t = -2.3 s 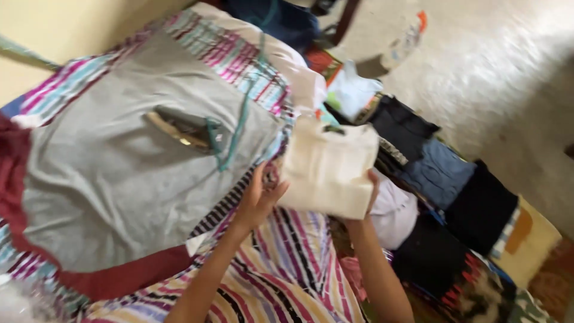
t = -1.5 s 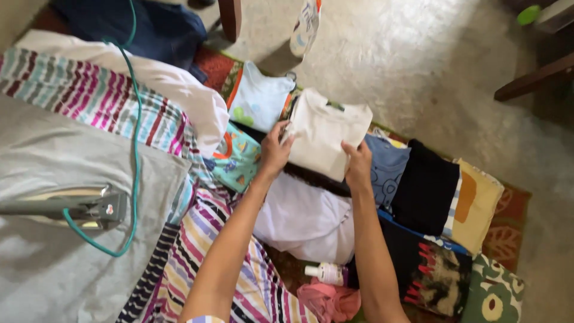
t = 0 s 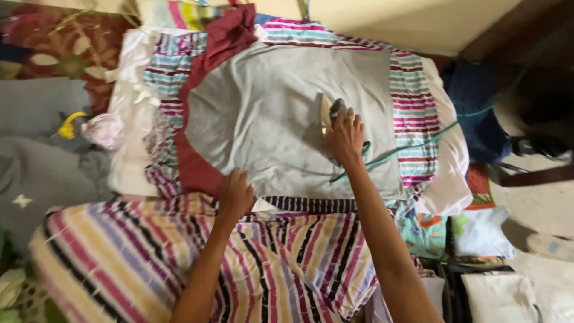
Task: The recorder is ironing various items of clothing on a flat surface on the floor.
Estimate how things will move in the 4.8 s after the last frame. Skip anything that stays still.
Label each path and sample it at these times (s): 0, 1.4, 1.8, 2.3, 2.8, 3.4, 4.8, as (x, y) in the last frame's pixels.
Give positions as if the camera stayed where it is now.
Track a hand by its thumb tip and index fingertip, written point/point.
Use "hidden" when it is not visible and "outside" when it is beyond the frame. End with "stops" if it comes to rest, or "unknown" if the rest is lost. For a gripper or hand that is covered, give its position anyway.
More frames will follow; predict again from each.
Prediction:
electric iron with green cord: (334, 126) (432, 99) (417, 122) (401, 121) stops
clear spray bottle with white trigger: (145, 130) (145, 130) (145, 130) (145, 130) (166, 122) (275, 189) (379, 252)
left hand: (252, 185)/(246, 170) (261, 174)/(255, 154) (259, 176)/(252, 154) (214, 156)/(204, 144) (175, 151)/(133, 139) (259, 215)/(247, 168) (221, 181)/(215, 162)
right hand: (330, 128)/(339, 110) (428, 120)/(443, 112) (398, 137)/(402, 128) (253, 142)/(255, 129) (207, 160)/(204, 151) (262, 156)/(262, 147) (382, 218)/(377, 224)

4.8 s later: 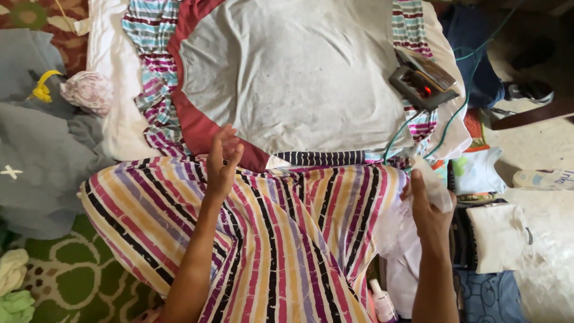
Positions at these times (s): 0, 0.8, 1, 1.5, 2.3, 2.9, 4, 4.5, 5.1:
clear spray bottle with white trigger: (408, 208) (360, 158) (345, 153) (404, 208) (304, 177) (270, 143) (84, 128) (78, 139) (78, 139)
left hand: (240, 146)/(230, 127) (233, 145)/(226, 131) (226, 144)/(219, 128) (224, 139)/(218, 124) (130, 146)/(127, 132) (150, 143)/(144, 135) (113, 121)/(91, 124) (176, 127)/(148, 126) (178, 108)/(163, 109)
right hand: (413, 174)/(405, 181) (358, 114)/(353, 114) (340, 116)/(334, 123) (394, 190)/(396, 193) (281, 167)/(294, 166) (252, 120)/(262, 123) (119, 138)/(118, 102) (294, 122)/(295, 114) (399, 103)/(404, 96)

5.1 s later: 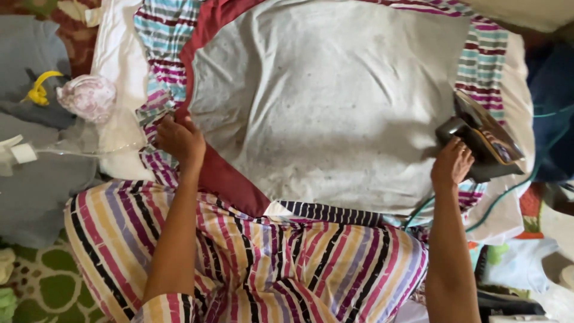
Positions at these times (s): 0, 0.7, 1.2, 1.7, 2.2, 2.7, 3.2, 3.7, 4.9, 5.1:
electric iron with green cord: (482, 139) (300, 140) (248, 143) (182, 147) (173, 152) (175, 160) (232, 118) (232, 107) (196, 104) (199, 124)
left hand: (187, 117)/(170, 116) (170, 115)/(164, 116) (169, 118)/(167, 123) (179, 147)/(171, 149) (181, 163)/(161, 158) (170, 168)/(154, 161) (207, 132)/(182, 115) (198, 57)/(176, 38) (202, 129)/(187, 124) (188, 130)/(181, 126)
right hand: (449, 147)/(458, 139) (308, 133)/(327, 130) (255, 129)/(280, 129) (190, 136)/(215, 125) (178, 137)/(204, 131) (174, 149)/(203, 140) (232, 108)/(258, 99) (240, 106)/(265, 102) (206, 96)/(235, 95) (214, 121)/(240, 115)

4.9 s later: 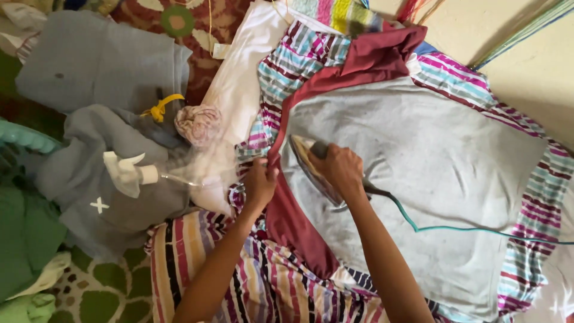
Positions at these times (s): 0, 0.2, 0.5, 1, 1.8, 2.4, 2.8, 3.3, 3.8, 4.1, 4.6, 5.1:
electric iron with green cord: (318, 169) (322, 187) (310, 181) (291, 192) (311, 230) (328, 191) (323, 167) (316, 191) (305, 177) (321, 188) (357, 157) (377, 153)
left hand: (279, 171)/(266, 162) (267, 168)/(260, 162) (265, 168)/(258, 162) (257, 179)/(248, 171) (280, 220)/(257, 212) (292, 184)/(281, 164) (290, 175)/(277, 153) (285, 180)/(269, 155) (277, 182)/(258, 154) (283, 173)/(275, 154) (316, 157)/(306, 135) (333, 115)/(332, 99)
right hand: (307, 151)/(330, 155) (311, 177)/(331, 176) (299, 170)/(320, 169) (274, 186)/(296, 182) (294, 229)/(315, 216) (315, 180)/(339, 181) (314, 151)/(336, 157) (303, 178)/(327, 180) (295, 169)/(312, 168) (312, 178)/(333, 177) (349, 149)/(374, 147) (370, 144)/(389, 141)

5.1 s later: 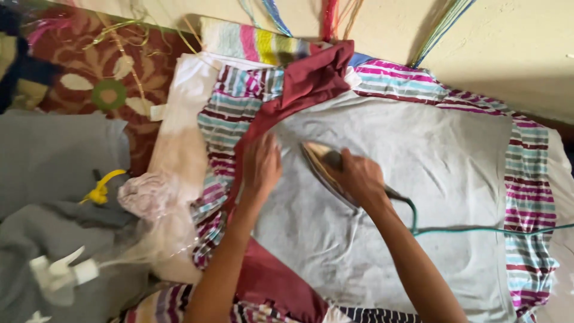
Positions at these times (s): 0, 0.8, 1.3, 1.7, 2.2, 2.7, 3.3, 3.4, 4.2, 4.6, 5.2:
electric iron with green cord: (335, 173) (368, 122) (378, 193) (412, 152) (416, 194) (467, 163) (468, 216) (481, 229) (332, 245) (300, 251) (327, 282)
left hand: (279, 148)/(274, 133) (335, 72)/(331, 71) (321, 161)/(315, 139) (365, 168)/(355, 143) (365, 171)/(357, 146) (406, 187)/(403, 160) (394, 199)/(390, 171) (377, 209)/(371, 182) (222, 225)/(212, 228) (220, 228)/(210, 231) (258, 251)/(248, 240)
right hand: (325, 167)/(344, 158) (357, 113)/(387, 109) (369, 181)/(389, 179) (402, 140)/(429, 143) (412, 181)/(430, 181) (461, 152)/(484, 159) (461, 204)/(481, 209) (476, 216)/(492, 220) (315, 257)/(321, 234) (278, 262)/(297, 247) (312, 284)/(333, 272)

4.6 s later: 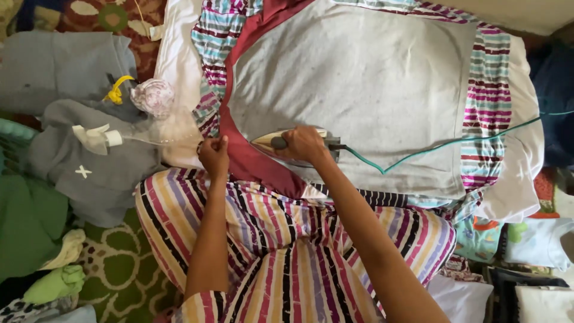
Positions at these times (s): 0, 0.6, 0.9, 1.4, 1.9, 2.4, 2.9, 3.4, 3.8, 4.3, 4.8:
electric iron with green cord: (291, 145) (315, 169) (314, 168) (308, 164) (323, 167) (324, 161) (313, 147) (357, 158) (411, 166) (406, 153) (454, 129)
left hand: (227, 135)/(219, 139) (258, 146)/(250, 139) (259, 154)/(246, 138) (258, 155)/(241, 142) (281, 156)/(262, 139) (300, 169)/(265, 146) (299, 170)/(265, 147) (298, 171)/(266, 147) (301, 175)/(270, 148) (352, 154)/(349, 130) (351, 155)/(348, 131)
right hand: (274, 152)/(290, 144) (302, 169)/(321, 163) (298, 166)/(314, 160) (294, 162)/(308, 154) (307, 166)/(326, 159) (309, 157)/(330, 152) (297, 142)/(320, 139) (343, 158)/(364, 149) (396, 160)/(419, 156) (394, 146)/(415, 147) (449, 113)/(465, 119)

